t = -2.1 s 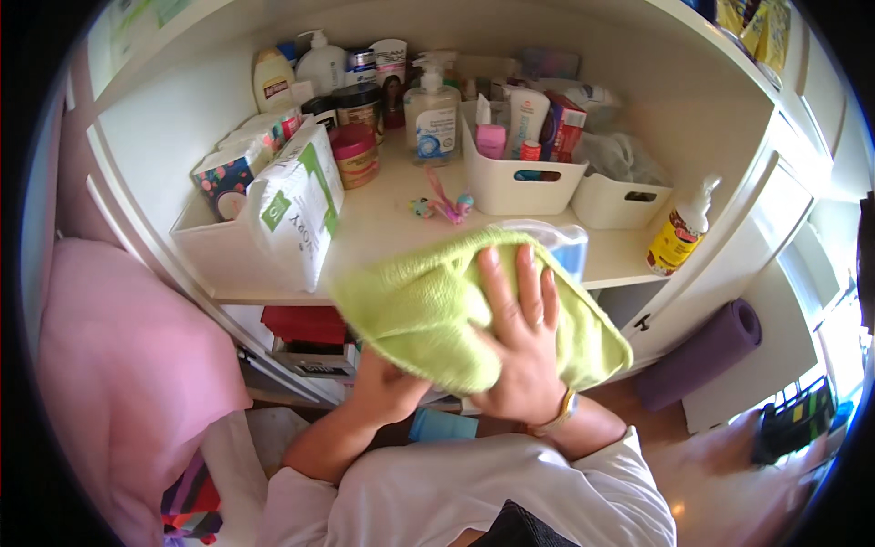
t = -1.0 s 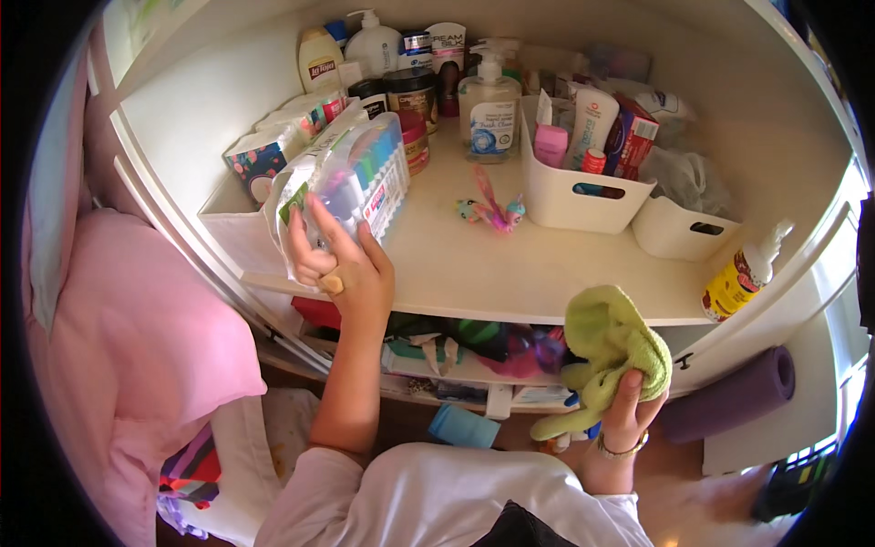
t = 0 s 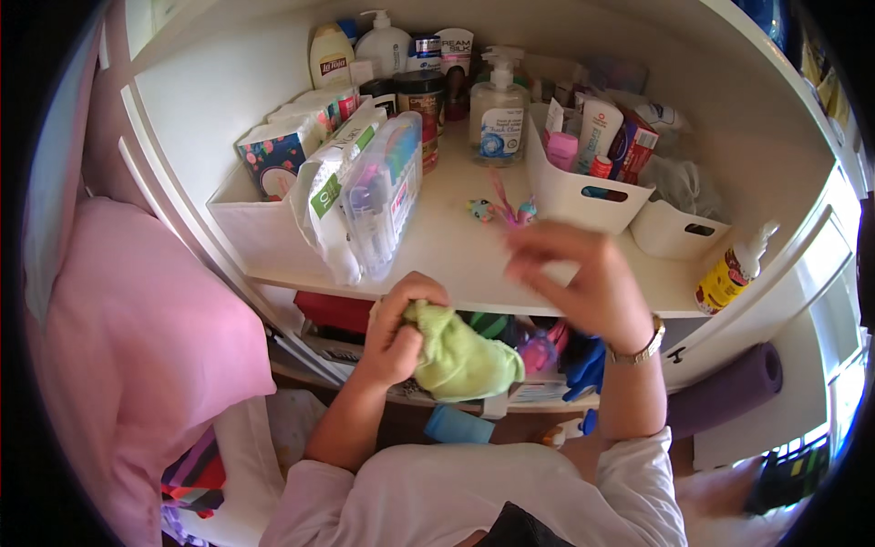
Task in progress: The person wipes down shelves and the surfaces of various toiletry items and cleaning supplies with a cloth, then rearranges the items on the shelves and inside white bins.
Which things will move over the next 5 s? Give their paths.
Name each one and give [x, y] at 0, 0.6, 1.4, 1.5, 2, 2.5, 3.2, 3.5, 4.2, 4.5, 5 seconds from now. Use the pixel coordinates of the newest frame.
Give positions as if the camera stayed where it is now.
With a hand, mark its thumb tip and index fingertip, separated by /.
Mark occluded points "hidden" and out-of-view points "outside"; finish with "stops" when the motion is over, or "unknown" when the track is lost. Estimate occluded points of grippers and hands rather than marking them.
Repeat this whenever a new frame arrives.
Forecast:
green cleaning cloth: [458, 356] [414, 347] [407, 340] [407, 340] [411, 341] [413, 342] [412, 343] [411, 342] [419, 335] [429, 342] [436, 336]
small teal and yellow toy figure: [480, 209] [462, 200] [443, 191] [442, 190] [440, 193] stops
pink winged butterfly toy: [513, 206] [513, 206] [513, 206] [513, 206] [513, 206] [513, 206] [520, 212] [500, 202] [489, 200] [485, 217] [491, 202]
left hand: [418, 327]/[440, 304] [416, 278]/[422, 300] [427, 298]/[425, 310] [425, 298]/[424, 310] [429, 300]/[424, 310] [429, 298]/[423, 309] [431, 302]/[422, 311] [430, 300]/[422, 311] [448, 286]/[467, 251] [461, 286]/[481, 238] [449, 280]/[474, 258]
right hand: [518, 271]/[513, 238] [478, 204]/[475, 186] [456, 202]/[440, 186] [456, 203]/[440, 186] [454, 197]/[431, 195] [457, 201]/[424, 196] [537, 202]/[536, 201] [514, 199]/[520, 200] [511, 228]/[503, 205] [508, 243]/[498, 224] [504, 218]/[507, 206]

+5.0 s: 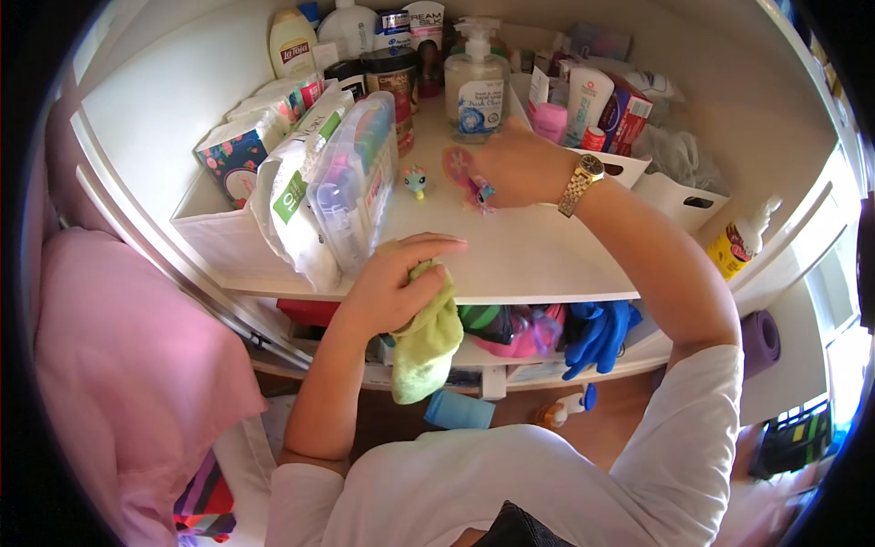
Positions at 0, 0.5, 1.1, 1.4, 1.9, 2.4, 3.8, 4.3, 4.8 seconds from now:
green cleaning cloth: [427, 335] [421, 335] [419, 336] [433, 339] [468, 339] [501, 387] [587, 280] [592, 288] [578, 269]
pink winged butterfly toy: [474, 185] [473, 186] [494, 181] stops
yellow-label spray bottle: [738, 243] [738, 243] [734, 247] [733, 248] [576, 325] [416, 281] [506, 330] [450, 257] [440, 58]
left hand: [435, 273]/[460, 247] [436, 278]/[461, 261] [426, 281]/[443, 274] [431, 275]/[436, 281] [475, 350]/[480, 266] [429, 345]/[441, 246] [474, 293]/[541, 305] [465, 268]/[448, 179] [476, 28]/[459, 14]
right hand: [490, 200]/[492, 186] [498, 200]/[496, 186] [648, 184]/[657, 125] [727, 233]/[778, 231] [634, 327]/[594, 254] [520, 347]/[508, 315] [572, 256]/[571, 224] [586, 266]/[601, 236] [565, 248]/[595, 222]

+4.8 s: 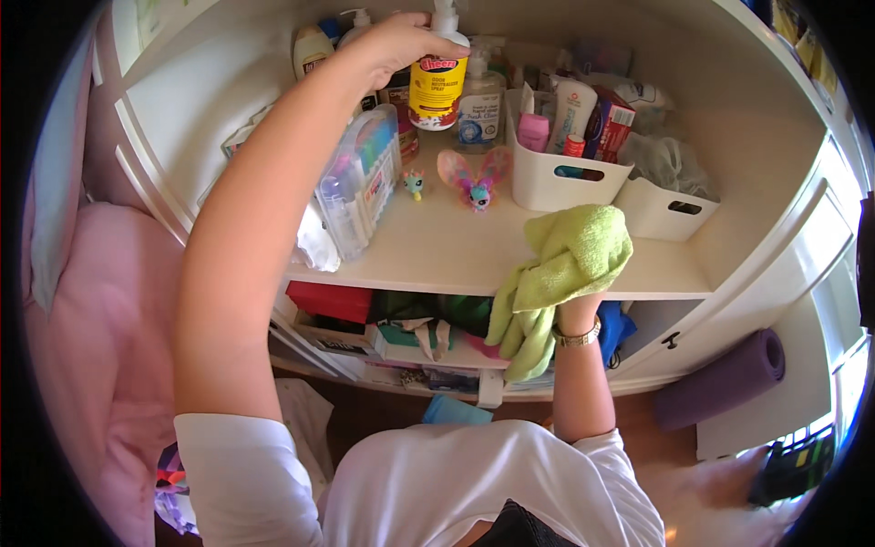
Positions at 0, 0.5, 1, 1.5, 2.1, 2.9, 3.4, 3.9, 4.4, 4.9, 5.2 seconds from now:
green cleaning cloth: [563, 271] [561, 278] [559, 275] [555, 277] [617, 319] [640, 289] [579, 304] [660, 340] [686, 395] [618, 484] [491, 450]
yellow-label spray bottle: [437, 75] [473, 108] [475, 124] stops
left hand: [466, 49]/[456, 36] [489, 93]/[478, 75] [492, 117]/[474, 99] [495, 118]/[475, 96] [472, 151]/[461, 129] [402, 343]/[411, 323] [371, 313]/[368, 270] [334, 385]/[330, 362] [388, 498]/[387, 498] [372, 504]/[372, 505] [371, 499]/[371, 500]
right hand: [551, 250]/[581, 226] [546, 250]/[585, 227] [544, 250]/[580, 224] [541, 252]/[577, 222] [607, 283]/[627, 265] [602, 261]/[606, 258] [496, 276]/[498, 260] [715, 294]/[706, 291] [764, 392]/[774, 377] [626, 478]/[616, 458] [546, 478]/[550, 464]

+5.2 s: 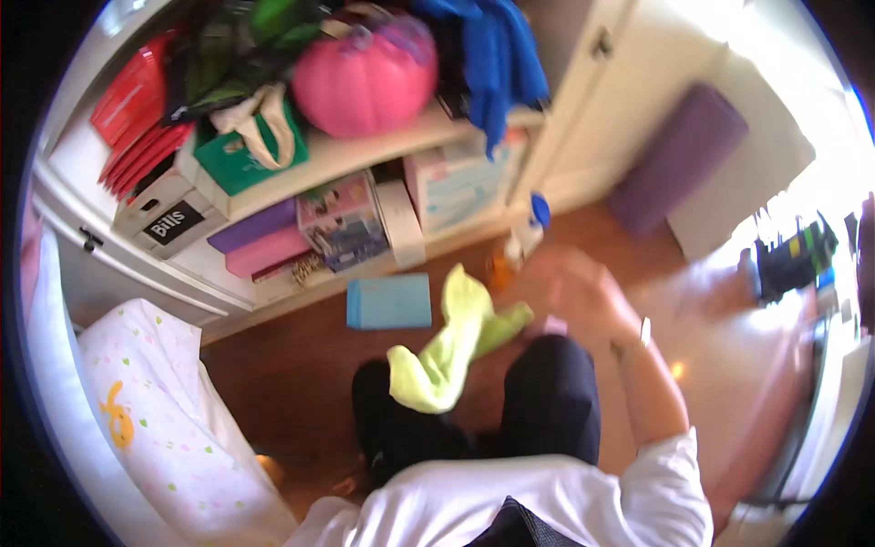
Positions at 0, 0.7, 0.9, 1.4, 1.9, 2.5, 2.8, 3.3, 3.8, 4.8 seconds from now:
orange soap pump bottle: [502, 268] [508, 265] [510, 217] outside outside hidden hidden outside outside outside
left hand: [354, 458]/[357, 459] [347, 418]/[345, 424] [353, 326]/[360, 319] outside outside outside unknown
right hand: [548, 294]/[540, 271] [519, 251]/[524, 238] [544, 198]/[533, 172] unknown

